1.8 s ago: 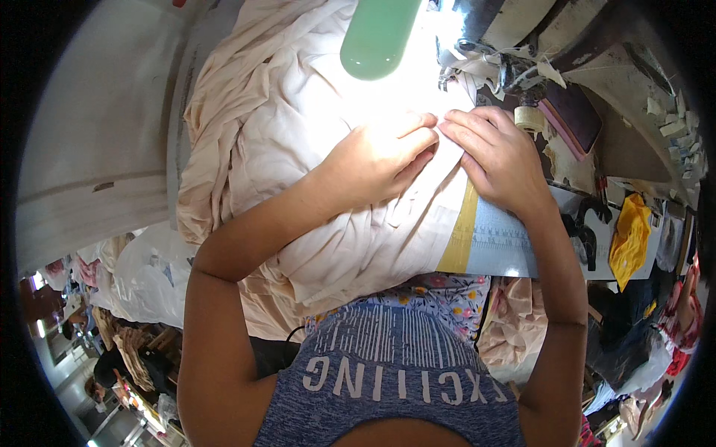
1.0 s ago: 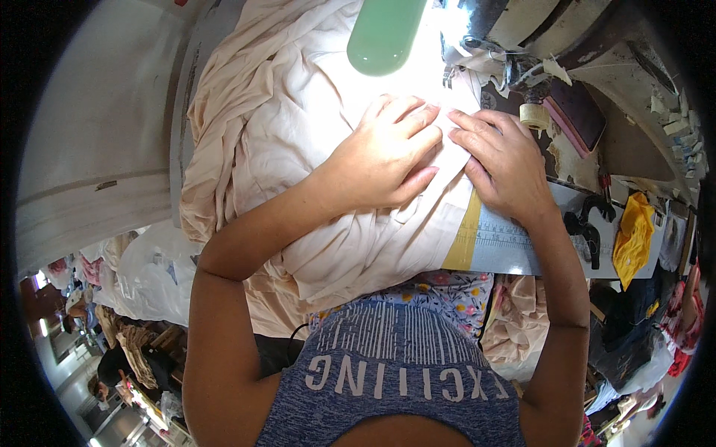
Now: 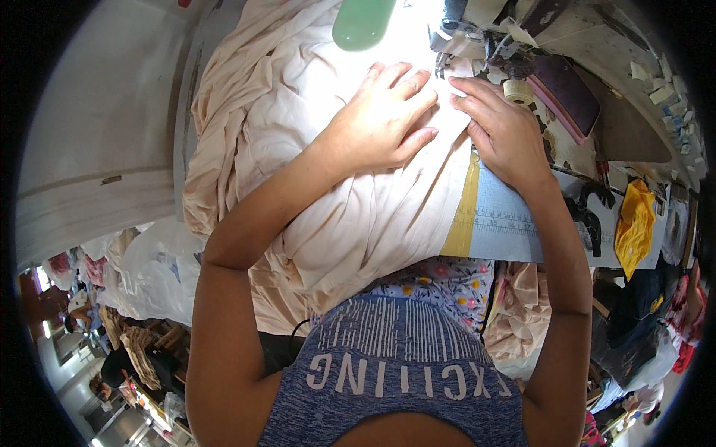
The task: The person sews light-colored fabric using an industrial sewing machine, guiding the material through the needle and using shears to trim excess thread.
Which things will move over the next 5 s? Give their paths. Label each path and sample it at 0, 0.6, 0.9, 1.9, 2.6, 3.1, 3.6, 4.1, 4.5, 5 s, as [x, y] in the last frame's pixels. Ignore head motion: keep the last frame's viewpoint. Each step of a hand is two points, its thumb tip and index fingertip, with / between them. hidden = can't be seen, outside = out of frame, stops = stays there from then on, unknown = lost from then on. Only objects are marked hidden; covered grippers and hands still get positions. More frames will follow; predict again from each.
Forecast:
pale peach fabric garment: [319, 145] [320, 148] [317, 144] [309, 148] [291, 167] [302, 176] [309, 174] [309, 169] [301, 176] [303, 176]
red thread snips with black strap: [603, 170] [603, 170] [603, 170] [603, 170] [603, 170] [607, 187] [463, 165] [510, 176] [446, 155] [424, 138]
left hand: [428, 130]/[431, 97] [437, 121]/[431, 90] [429, 112]/[423, 83] [415, 138]/[435, 92] [370, 223]/[382, 169] [414, 124]/[436, 126] [401, 98]/[440, 89] [409, 134]/[452, 105] [336, 112]/[354, 110] [338, 109]/[345, 102]
right hand: [470, 121]/[456, 97] [645, 192]/[655, 183] [642, 198]/[656, 187] unknown

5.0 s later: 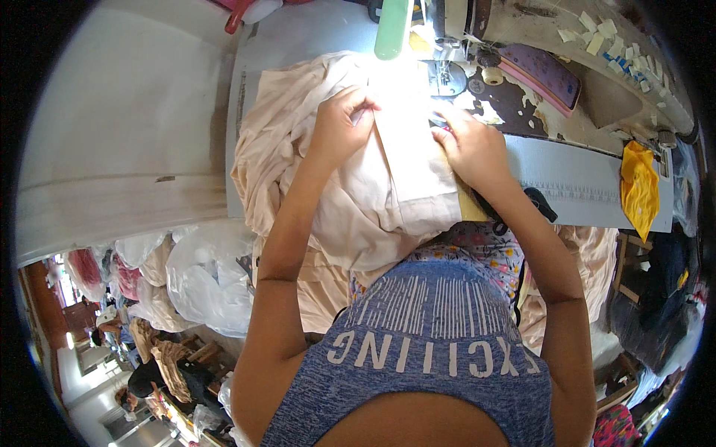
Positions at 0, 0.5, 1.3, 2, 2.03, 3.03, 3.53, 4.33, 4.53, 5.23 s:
pale peach fabric garment: [347, 168] [347, 165] [343, 167] [340, 169] [339, 169] [348, 179] [346, 182] [348, 168] stops
red thread snips with black strap: [440, 125] [441, 102] [457, 117] [457, 162] [457, 162] [460, 140] [450, 135] [446, 148] [446, 155] [484, 139]
left hand: [371, 113]/[376, 107] [391, 100]/[389, 82] [407, 152]/[414, 147] [430, 143]/[424, 131] [430, 140]/[425, 130] [420, 120]/[428, 109] [422, 116]/[424, 109] [412, 98]/[411, 78] [402, 97]/[402, 72] [413, 82]/[410, 82]
right hand: [439, 131]/[439, 112] [430, 110]/[440, 95] [444, 124]/[446, 115] [467, 163]/[450, 142] [467, 163]/[450, 142] [447, 147]/[455, 132] [437, 137]/[445, 127] [436, 156]/[446, 137] [438, 164]/[448, 144] [459, 140]/[465, 137]

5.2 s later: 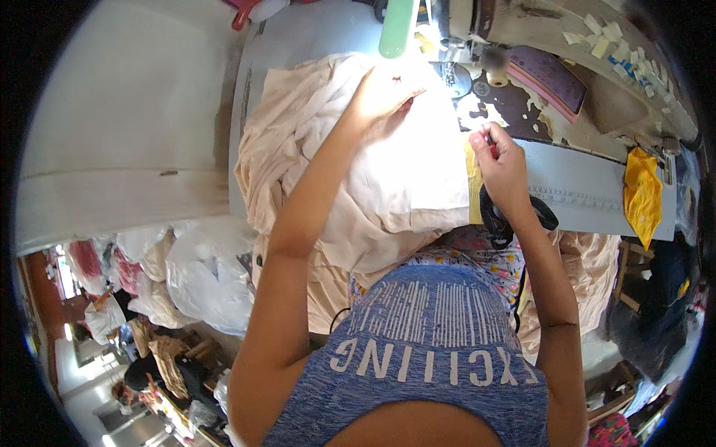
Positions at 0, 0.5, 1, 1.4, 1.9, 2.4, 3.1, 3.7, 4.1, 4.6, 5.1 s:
pale peach fabric garment: [352, 168] [355, 169] [360, 170] [360, 171] [361, 164] [364, 158] [363, 155] [359, 157] [361, 157] [357, 165] [359, 164]
red thread snips with black strap: [491, 144] [472, 91] [472, 93] [466, 110] [468, 102] [471, 98] [479, 97] [477, 98] [486, 101] [530, 119] [530, 119]
left hand: [419, 84]/[416, 84] [399, 89]/[408, 80] [431, 111]/[426, 112] [426, 106]/[424, 109] [424, 105]/[427, 97] [427, 110]/[428, 101] [426, 108]/[423, 107] [426, 106]/[429, 99] [427, 106]/[427, 99] [415, 100]/[418, 82] [414, 101]/[418, 79]
right hand: [465, 144]/[471, 141] [439, 97]/[446, 95] [443, 100]/[449, 99] [440, 109]/[443, 103] [441, 106]/[442, 95] [444, 107]/[451, 99] [450, 105]/[461, 91] [446, 104]/[457, 96] [457, 101]/[466, 94] [446, 100]/[435, 92] [448, 87]/[440, 74]

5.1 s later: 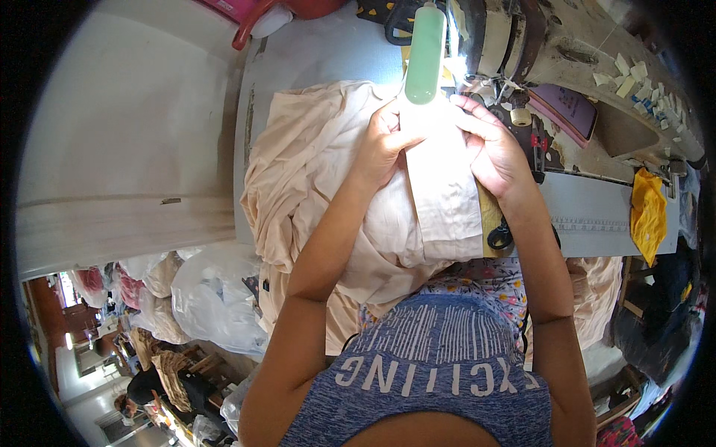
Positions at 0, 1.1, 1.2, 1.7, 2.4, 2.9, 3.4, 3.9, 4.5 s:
left hand: [425, 131]/[428, 107] [424, 125]/[434, 119] [429, 129]/[437, 123] [432, 126]/[437, 123] [434, 131]/[438, 129] [438, 133]/[436, 130] stops
right hand: [458, 115]/[449, 100] [454, 123]/[454, 95] [455, 124]/[458, 96] [458, 129]/[466, 108] [448, 130]/[447, 119] [447, 135]/[447, 123] [452, 127]/[458, 120] [449, 137]/[454, 127] [455, 130]/[460, 129]

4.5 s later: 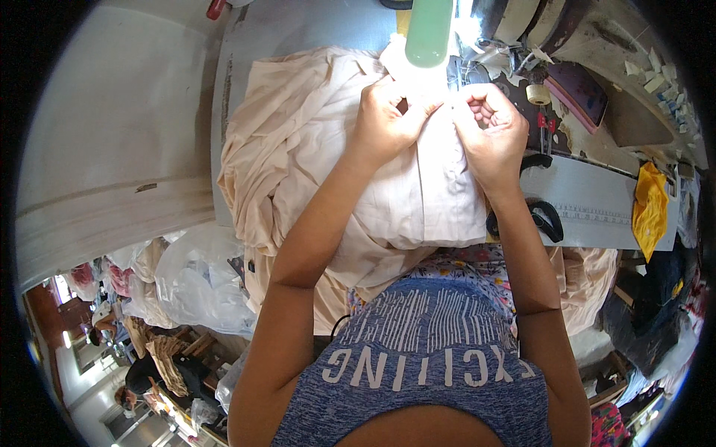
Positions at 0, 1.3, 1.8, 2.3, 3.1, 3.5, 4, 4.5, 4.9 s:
left hand: [439, 104]/[433, 97] [429, 116]/[436, 110] [441, 120]/[435, 127] [436, 103]/[434, 97] [393, 80]/[384, 59] [421, 96]/[430, 83] [432, 92]/[437, 63] [439, 96]/[432, 59] [436, 95]/[432, 60]
right hand: [455, 102]/[460, 101] [463, 96]/[467, 72] [466, 99]/[475, 68] [463, 94]/[462, 68] [457, 91]/[445, 71] [464, 105]/[464, 88] [465, 97]/[460, 86] [453, 103]/[454, 98] [474, 91]/[474, 88]

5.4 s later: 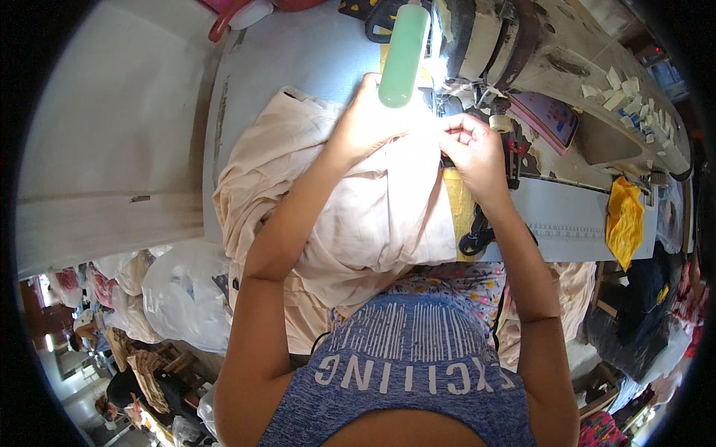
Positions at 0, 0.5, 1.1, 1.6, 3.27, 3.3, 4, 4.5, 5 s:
left hand: [411, 120]/[399, 88] [412, 160]/[431, 121] [413, 147]/[426, 111] [412, 156]/[430, 101] [420, 130]/[422, 101] [420, 130]/[422, 101] [424, 133]/[427, 105] [422, 130]/[426, 108] [423, 135]/[419, 92]
right hand: [436, 134]/[436, 131] [447, 131]/[450, 130] [458, 119]/[466, 127] unknown

